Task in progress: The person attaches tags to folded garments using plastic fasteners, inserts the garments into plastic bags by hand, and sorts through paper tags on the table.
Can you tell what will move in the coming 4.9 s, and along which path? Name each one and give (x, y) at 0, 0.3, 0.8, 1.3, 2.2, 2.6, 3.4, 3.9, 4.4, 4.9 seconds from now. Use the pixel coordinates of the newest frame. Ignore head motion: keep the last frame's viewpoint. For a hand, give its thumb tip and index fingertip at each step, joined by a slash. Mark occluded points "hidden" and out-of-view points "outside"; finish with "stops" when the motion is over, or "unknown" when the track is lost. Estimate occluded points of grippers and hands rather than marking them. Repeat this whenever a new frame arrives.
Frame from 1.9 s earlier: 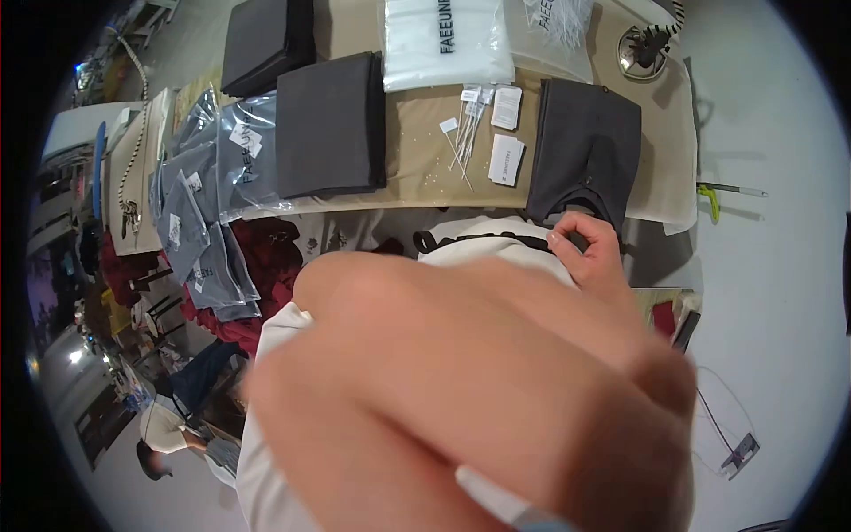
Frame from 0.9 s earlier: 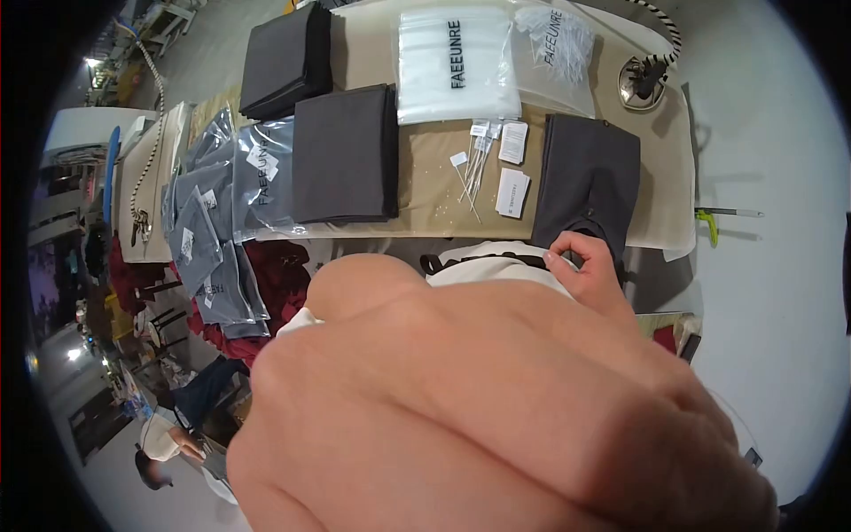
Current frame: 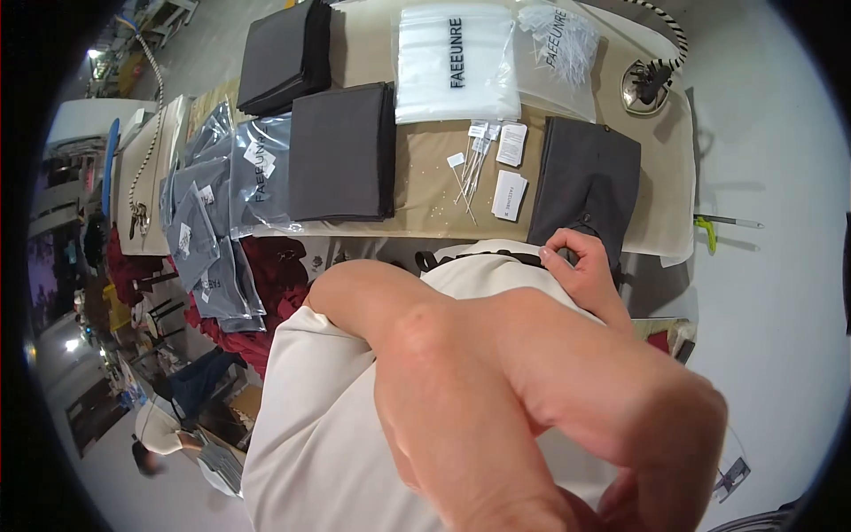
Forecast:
stack of white printed paper tags: (511, 144) (511, 144) (511, 144) (511, 144) (461, 134) (299, 173) (350, 181) (363, 168) (346, 165) (309, 145)
white plastic string fastener: (461, 181) (461, 181) (461, 181) (461, 181) (461, 181) (461, 181) (531, 206) (507, 208) (508, 206) (442, 186)
white FAEEUNRE hang tag: (509, 196) (509, 196) (509, 196) (509, 196) (509, 196) (509, 196) (509, 196) (509, 196) (502, 190) (441, 173)
left hand: outside outside outside (542, 269)/(539, 273) (378, 253)/(368, 247) (415, 173)/(429, 171) (385, 178)/(401, 173) (403, 174)/(414, 168) (403, 172)/(413, 164) (427, 166)/(439, 152)
right hand: (542, 254)/(546, 256) (543, 251)/(547, 251) (538, 250)/(538, 232) (545, 222)/(550, 222) (509, 165)/(511, 135) (413, 217)/(417, 177) (487, 193)/(485, 193) (503, 217)/(512, 189) (503, 212)/(512, 186) (431, 204)/(434, 168)

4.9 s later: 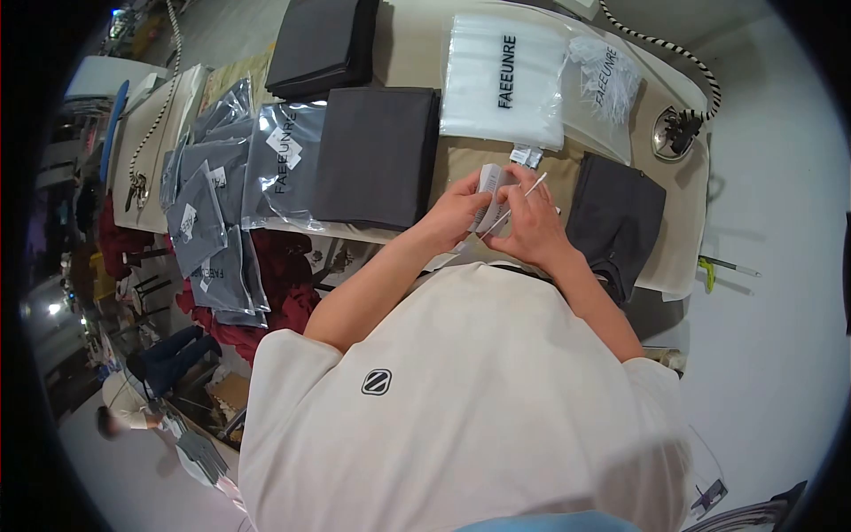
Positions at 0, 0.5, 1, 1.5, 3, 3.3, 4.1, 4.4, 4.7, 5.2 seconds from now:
stack of white printed paper tags: (487, 193) (473, 201) (455, 204) (451, 209) (487, 211) (482, 209) (472, 226) (466, 216) (474, 216) (422, 216)
white plastic string fastener: (503, 215) (503, 226) (518, 229) (568, 217) (537, 218) (516, 205) (515, 208) (507, 204) (502, 196) (514, 190)
white FAEEUNRE hang tag: (504, 203) (495, 212) (483, 218) (479, 215) (487, 231) (494, 230) (500, 245) (494, 242) (512, 239) (452, 175)
left hand: (493, 195)/(502, 180) (481, 183)/(494, 173) (477, 186)/(496, 174) (469, 184)/(489, 176) (498, 221)/(502, 200) (503, 220)/(502, 188) (511, 237)/(509, 209) (501, 225)/(499, 206) (497, 227)/(495, 210) (429, 196)/(428, 186)
right hand: (490, 232)/(502, 199) (488, 245)/(506, 210) (510, 231)/(528, 197) (545, 185)/(545, 149) (511, 211)/(510, 208) (515, 213)/(514, 206) (515, 222)/(513, 216) (510, 213)/(509, 208) (499, 210)/(497, 199) (527, 230)/(538, 199)

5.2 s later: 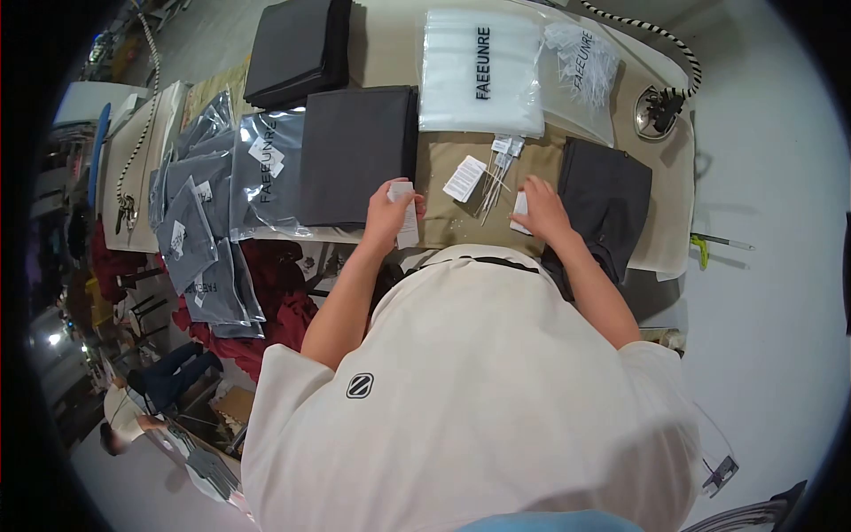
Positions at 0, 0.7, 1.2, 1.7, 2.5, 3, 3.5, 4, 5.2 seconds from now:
stack of white printed paper tags: (404, 213) (432, 201) (452, 193) (456, 197) (447, 198) (397, 235) (343, 266) (382, 233) (457, 200)
white plastic string fastener: (497, 180) (505, 183) (450, 144) stops
white FAEEUNRE hang tag: (521, 211) (525, 209) (525, 203) (467, 201) (465, 209) (411, 227) (343, 247) (389, 217) (474, 218)
white plastic string fastener: hidden hidden hidden hidden hidden hidden (493, 165) (498, 157) (529, 191)
left hand: (411, 192)/(411, 183) (479, 198)/(494, 184) (461, 170)/(470, 174) (453, 166)/(473, 174) (456, 173)/(469, 170) (412, 204)/(418, 206) (331, 223)/(346, 210) (374, 183)/(394, 176) (485, 205)/(486, 175)
right hand: (514, 219)/(523, 187) (530, 230)/(538, 212) (513, 232)/(527, 207) (462, 230)/(469, 192) (458, 236)/(471, 196) (445, 221)/(440, 182) (463, 149)/(460, 143) (489, 151)/(487, 139) (498, 197)/(496, 189)

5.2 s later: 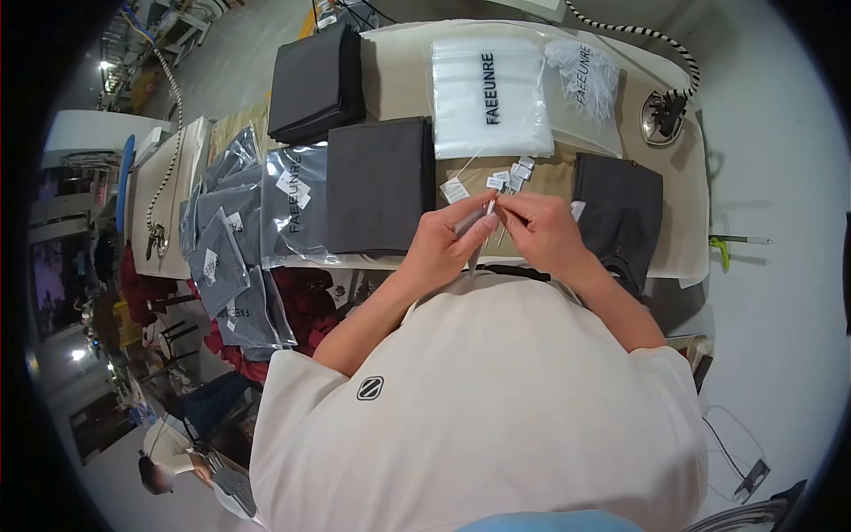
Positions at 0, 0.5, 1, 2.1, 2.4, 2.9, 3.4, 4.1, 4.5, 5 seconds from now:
stack of white printed paper tags: (468, 221) (488, 237) (415, 235) (469, 222) (474, 222) (460, 234) (443, 236) (410, 235) (416, 224) (426, 225)
white FAEEUNRE hang tag: (481, 235) (487, 223) (455, 207) (431, 202) stops
white plastic string fastener: (532, 207) (495, 202) (478, 189) stops
white FAEEUNRE hang tag: (534, 217) (534, 217) (534, 217) (487, 228) (492, 231) (483, 238) (467, 240) (427, 238) (440, 242) (450, 243)
white plastic string fastener: hidden hidden hidden hidden hidden hidden (496, 209) (504, 202) (530, 189) (521, 236)
left hand: (493, 224)/(493, 196) (501, 249)/(505, 206) (467, 234)/(467, 216) (480, 225)/(486, 216) (485, 229)/(491, 217) (474, 236)/(480, 220) (464, 229)/(476, 216) (419, 218)/(424, 193) (425, 207)/(452, 194) (441, 211)/(463, 201)
right hand: (505, 216)/(503, 208) (509, 216)/(502, 202) (490, 195)/(489, 187) (493, 259)/(495, 224) (492, 262)/(496, 231) (489, 267)/(492, 236) (481, 259)/(482, 215) (502, 203)/(503, 208) (469, 205)/(469, 200) (470, 221)/(472, 214)

